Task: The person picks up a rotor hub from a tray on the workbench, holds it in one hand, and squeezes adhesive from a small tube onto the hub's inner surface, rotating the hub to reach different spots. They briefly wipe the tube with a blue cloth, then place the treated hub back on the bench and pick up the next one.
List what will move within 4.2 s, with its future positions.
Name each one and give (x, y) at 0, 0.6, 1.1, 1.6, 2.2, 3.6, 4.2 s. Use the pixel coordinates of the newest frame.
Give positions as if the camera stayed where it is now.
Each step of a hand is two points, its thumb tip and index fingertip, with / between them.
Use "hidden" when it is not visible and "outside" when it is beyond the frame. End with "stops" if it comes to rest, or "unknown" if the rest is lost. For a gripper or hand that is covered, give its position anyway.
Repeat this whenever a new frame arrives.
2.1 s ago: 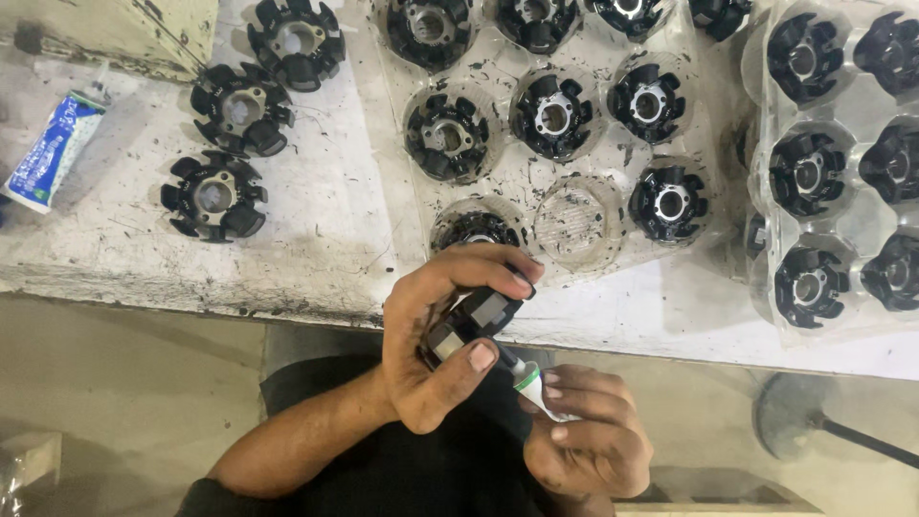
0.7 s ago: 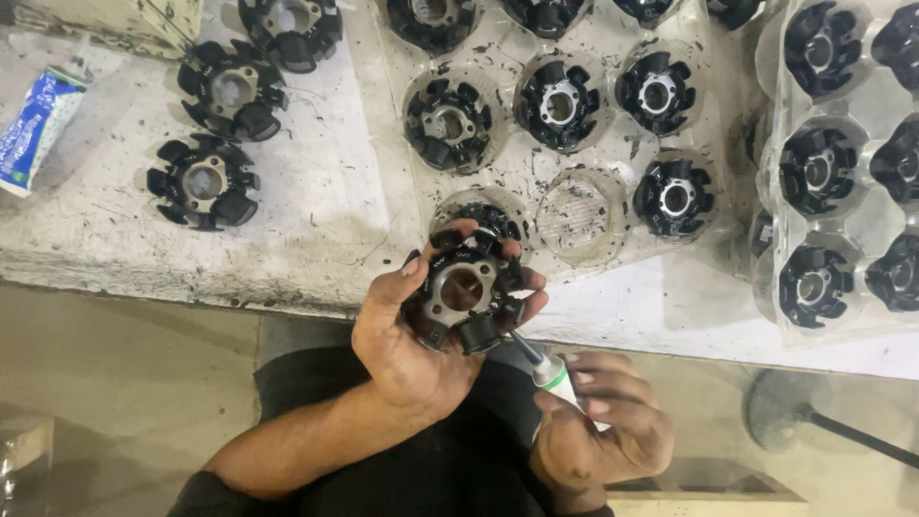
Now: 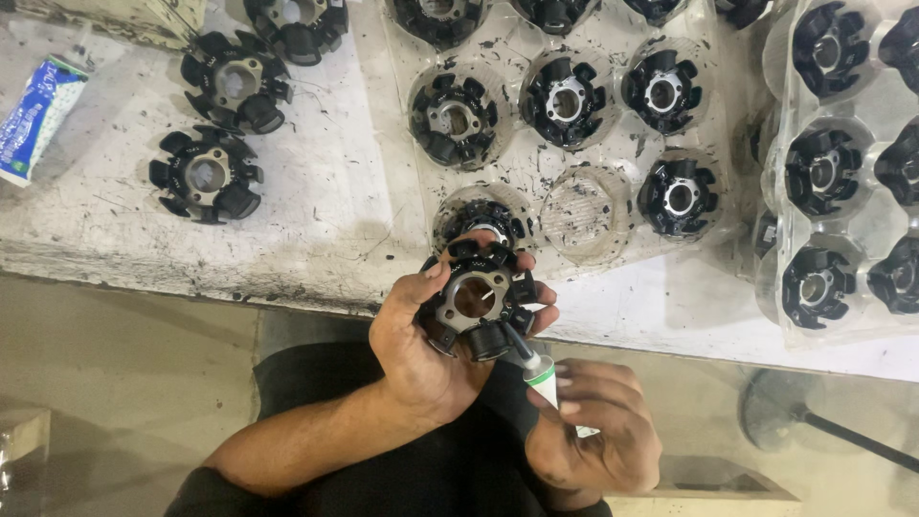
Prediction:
small white adhesive tube with nozzle: (541, 379) (543, 376) (601, 399) (611, 404) (635, 377) (525, 392) (524, 388)
black rotor hub: (475, 297) (482, 299) (579, 201) (581, 215) stops
black rotor hub: (564, 102) (564, 102) (564, 102) (568, 99) (553, 283) (476, 320) (466, 301)
left hand: (431, 267)/(490, 239) (433, 254)/(504, 246) (584, 154)/(595, 151) (587, 132)/(568, 104) (549, 332)/(535, 269) (471, 345)/(517, 294) (412, 281)/(477, 249)
right hand: (537, 371)/(573, 401) (551, 375)/(573, 393) (599, 402)/(627, 431) (606, 406)/(641, 432) (643, 390)/(657, 391) (533, 387)/(552, 406) (528, 386)/(553, 400)

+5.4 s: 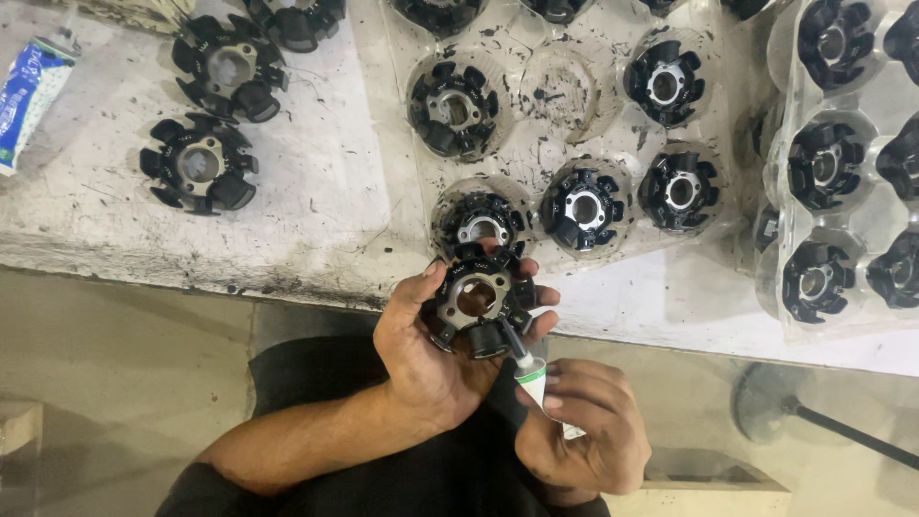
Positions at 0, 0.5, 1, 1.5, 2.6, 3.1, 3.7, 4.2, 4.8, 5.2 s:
small white adhesive tube with nozzle: (533, 379) (539, 381) (598, 371) (564, 356) (205, 318) (236, 294) (274, 309) (288, 313) (282, 329) (272, 328)
blue cloth: hidden hidden hidden outside (61, 212) (163, 239) (205, 246) (226, 257) (236, 267) (233, 264)
black rotor hub: (475, 297) (480, 299) (561, 138) (565, 84) stops
left hand: (431, 266)/(495, 245) (435, 259)/(501, 245) (558, 94)/(576, 87) (507, 122)/(556, 84) (61, 269)/outside (182, 301)/(172, 260) (231, 284)/(223, 272) (250, 293)/(239, 279) (245, 298)/(225, 260) (256, 290)/(242, 280)
right hand: (538, 368)/(558, 395) (534, 380)/(565, 392) (596, 376)/(621, 393) (555, 358)/(585, 372) (220, 334)/(240, 313) (237, 290)/(251, 275) (276, 325)/(268, 319) (278, 324)/(273, 313) (310, 351)/(282, 362) (292, 332)/(271, 334)

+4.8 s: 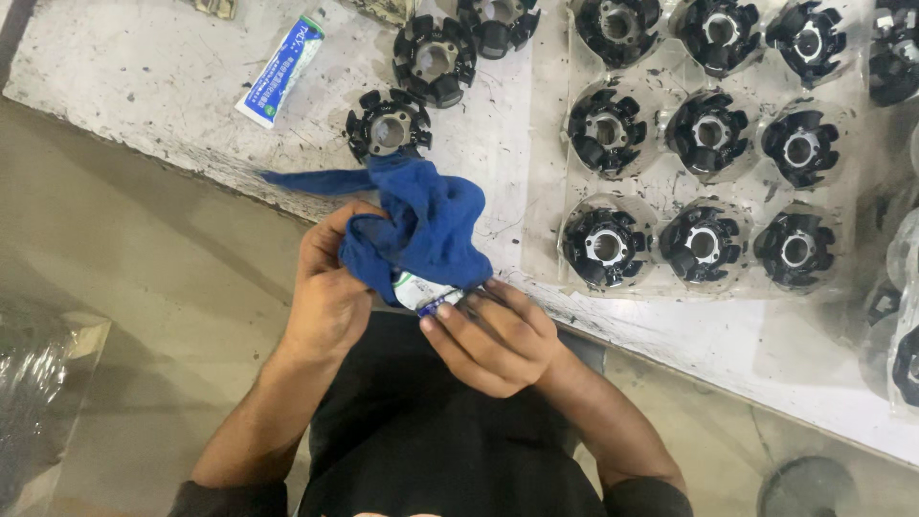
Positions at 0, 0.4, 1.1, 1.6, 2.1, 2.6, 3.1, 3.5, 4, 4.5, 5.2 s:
small white adhesive tube with nozzle: (421, 292) (415, 289) hidden hidden (477, 268) (539, 285) (698, 364) (741, 394) (755, 409) (627, 357) (600, 378)
blue cloth: (414, 227) (415, 223) (450, 236) (441, 240) (398, 234) (144, 21) (232, 74) stops
black rotor hub: (795, 250) (795, 250) (795, 250) (795, 250) (795, 250) (795, 250) (795, 250) (790, 258) (761, 285) (640, 292) (582, 309)
left hand: (391, 259)/(383, 223) (403, 254)/(395, 242) (436, 276)/(426, 275) (426, 278)/(423, 274) (369, 256)/(354, 245) (135, 107)/(84, 18) (618, 159)/(665, 126) (758, 250)/(775, 237) (757, 311)/(730, 270) (601, 310)/(622, 235) (587, 340)/(604, 297)
right hand: (442, 317)/(425, 319) (432, 296)/(425, 291) (491, 294)/(476, 271) (465, 286)/(474, 260) (469, 266)/(490, 249) (547, 303)/(551, 271) (711, 381)/(719, 357) (754, 414)/(759, 389) (766, 428)/(777, 406) (623, 376)/(653, 346) (591, 375)/(621, 388)

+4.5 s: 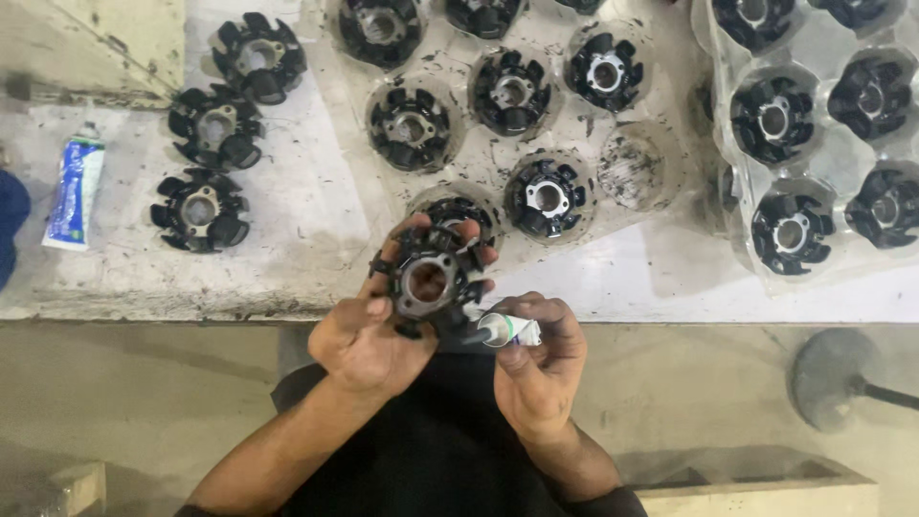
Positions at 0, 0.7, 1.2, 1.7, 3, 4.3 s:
small white adhesive tube with nozzle: (507, 330) (489, 359) (483, 358) (480, 356) (483, 353) (487, 344)
black rotor hub: (428, 280) (365, 320) (383, 310) (384, 304) (385, 294) (413, 289)
left hand: (392, 313)/(424, 225) (385, 348)/(411, 295) (402, 336)/(424, 288) (404, 319)/(423, 274) (337, 285)/(386, 248) (367, 262)/(421, 241)
right hand: (507, 350)/(530, 309) (486, 358)/(504, 364) (496, 357)/(495, 364) (495, 353)/(490, 360) (491, 354)/(499, 361) (490, 345)/(507, 347)

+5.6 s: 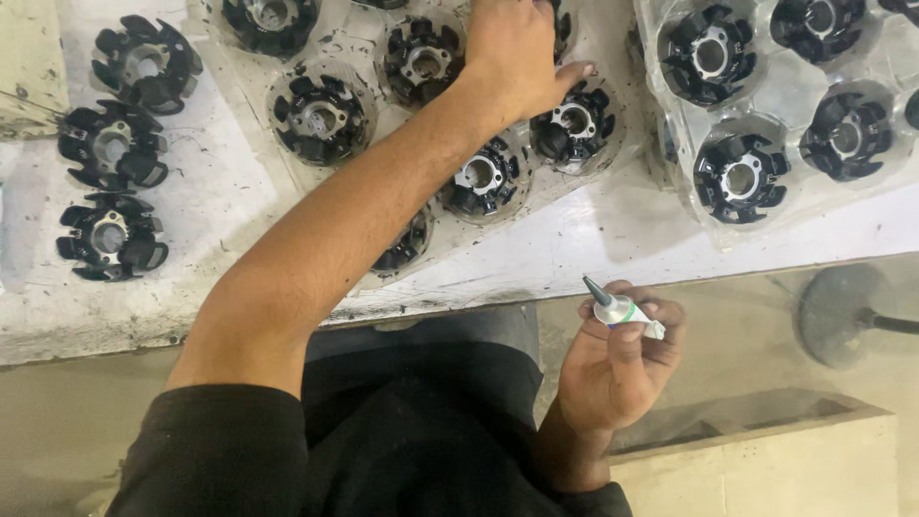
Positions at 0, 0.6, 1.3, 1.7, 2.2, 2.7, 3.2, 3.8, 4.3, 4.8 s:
small white adhesive tube with nozzle: (622, 312) (575, 304) (446, 355) (437, 347) (442, 344) (443, 339) (451, 334) (453, 338) (530, 334) (534, 318)
black rotor hub: (546, 29) (366, 224) (251, 295) (265, 288) (275, 271) (286, 272) (335, 278) (350, 276) (391, 162) (456, 87)
left hand: (584, 66)/(525, 20) (417, 288)/(385, 194) (304, 317)/(348, 267) (318, 300)/(363, 258) (313, 278)/(361, 248) (273, 261)/(328, 219) (305, 257)/(364, 222) (315, 251)/(375, 225) (350, 116)/(398, 101) unknown
right hand: (632, 328)/(643, 313) (563, 315)/(595, 305) (452, 352)/(462, 369) (455, 341)/(453, 360) (463, 346)/(455, 356) (453, 335)/(458, 351) (464, 331)/(466, 348) (463, 335)/(467, 347) (528, 327)/(553, 347) (534, 330)/(554, 332)

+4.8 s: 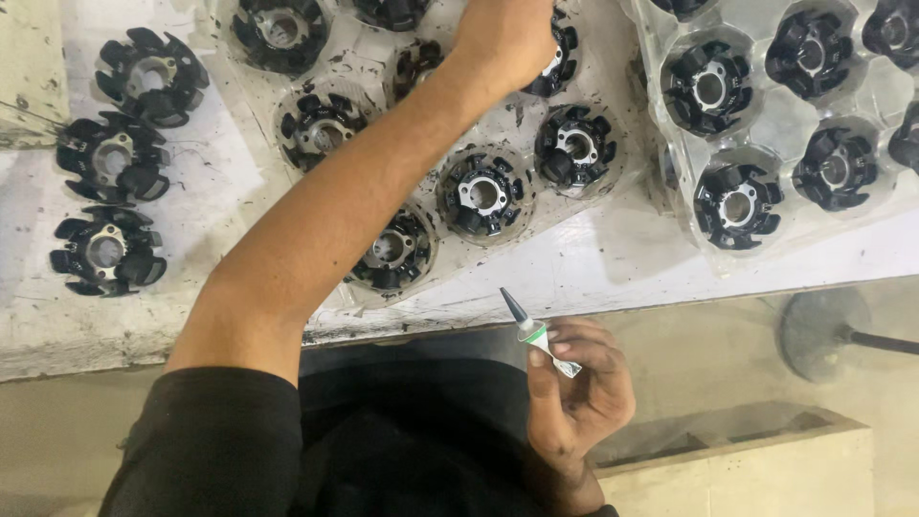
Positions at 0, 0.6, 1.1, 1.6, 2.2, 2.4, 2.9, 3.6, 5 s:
small white adhesive tube with nozzle: (538, 339) (494, 326) (485, 331) (427, 365) (426, 360) (427, 361) (427, 368) (444, 363) (458, 348)
black rotor hub: (466, 113) (525, 44) stops
black rotor hub: (280, 30) (288, 33) (270, 256) (260, 306) (266, 311) (268, 308) (255, 312) (317, 311) (234, 39)
right hand: (538, 350)/(558, 354) (495, 335)/(523, 334) (475, 336)/(511, 343) (427, 359)/(450, 375) (447, 357)/(445, 367) (450, 362)/(445, 367) (443, 364)/(446, 375) (447, 356)/(467, 374) (455, 349)/(481, 354)

